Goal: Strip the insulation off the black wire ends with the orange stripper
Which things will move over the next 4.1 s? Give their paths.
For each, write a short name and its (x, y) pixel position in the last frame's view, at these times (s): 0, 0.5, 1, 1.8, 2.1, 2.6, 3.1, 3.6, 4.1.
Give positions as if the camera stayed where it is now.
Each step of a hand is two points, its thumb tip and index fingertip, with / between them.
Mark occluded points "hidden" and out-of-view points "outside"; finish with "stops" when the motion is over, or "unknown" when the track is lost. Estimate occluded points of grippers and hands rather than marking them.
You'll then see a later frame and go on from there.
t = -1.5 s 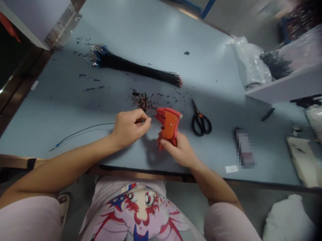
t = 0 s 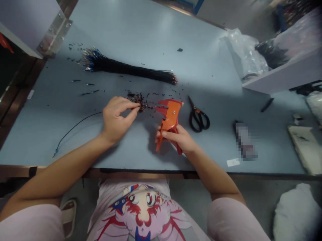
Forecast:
orange wire stripper: (171, 118) (166, 124) (167, 125) (167, 126) (167, 126) (168, 123) (172, 119) (168, 124) (166, 127)
single black wire with blue terminal: (94, 114) (103, 110) (103, 112) (102, 114) (102, 115) (103, 115) (96, 112) (100, 111) (102, 111)
left hand: (138, 107)/(140, 108) (142, 115)/(143, 115) (143, 118)/(144, 117) (144, 118)/(145, 119) (143, 119)/(145, 120) (143, 116)/(144, 117) (140, 112)/(142, 113) (142, 115)/(143, 117) (144, 118)/(145, 119)
right hand: (161, 133)/(159, 129) (159, 142)/(156, 138) (159, 141)/(158, 142) (158, 139)/(162, 148) (158, 139)/(163, 148) (163, 132)/(167, 143) (165, 132)/(162, 134) (161, 139)/(158, 138) (160, 140)/(156, 143)

